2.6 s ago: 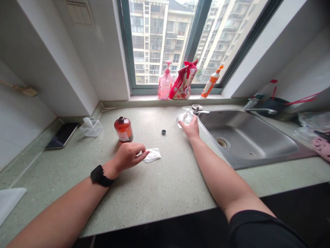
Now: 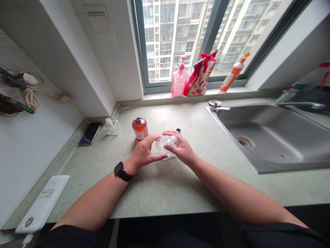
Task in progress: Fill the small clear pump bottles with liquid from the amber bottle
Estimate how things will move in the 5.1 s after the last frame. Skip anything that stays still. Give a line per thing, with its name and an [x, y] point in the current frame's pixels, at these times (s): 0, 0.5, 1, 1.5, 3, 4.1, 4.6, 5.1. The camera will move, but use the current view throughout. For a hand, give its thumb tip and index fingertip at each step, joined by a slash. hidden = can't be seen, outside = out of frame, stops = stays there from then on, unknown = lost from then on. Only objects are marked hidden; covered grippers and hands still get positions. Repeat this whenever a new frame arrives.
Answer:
small clear square bottle: [161, 147] [160, 146] [160, 145] [161, 145] [160, 142] [161, 141] [164, 141] [172, 132]
white pump head with tube: [171, 141] [171, 139] [168, 137] [178, 134] [193, 130] stops
left hand: [167, 156]/[162, 139] [167, 154]/[160, 138] [166, 153]/[159, 137] [166, 154]/[159, 137] [163, 151]/[157, 137] [165, 151]/[157, 135] [166, 153]/[158, 134] [144, 132]/[129, 119]
right hand: [163, 147]/[162, 136] [163, 148]/[162, 139] [165, 145]/[164, 137] [173, 140]/[174, 127] [190, 132]/[190, 130] [189, 128]/[187, 122] [166, 152]/[164, 137] [172, 142]/[174, 129]

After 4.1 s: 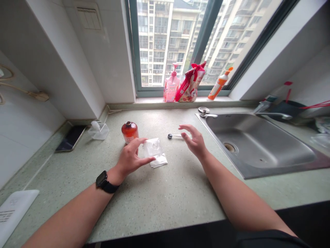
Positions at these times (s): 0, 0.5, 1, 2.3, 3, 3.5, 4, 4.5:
small clear square bottle: [152, 147] [155, 147] [164, 138] [162, 120] [163, 129] [164, 131] stops
amber bottle with label: [130, 132] [130, 132] [130, 132] [138, 136] [139, 137] [141, 138] stops
left hand: [155, 158]/[148, 141] [156, 160]/[149, 140] [134, 137]/[118, 123] [143, 145]/[137, 130] [141, 146]/[135, 132] [143, 148]/[138, 133] [144, 149]/[140, 133] [146, 149]/[140, 134]
right hand: [181, 134]/[178, 127] [156, 159]/[156, 143] [163, 148]/[166, 134] [162, 130]/[167, 115] [165, 137]/[164, 123] [165, 139]/[163, 125] [166, 138]/[163, 123] [168, 137]/[165, 123]

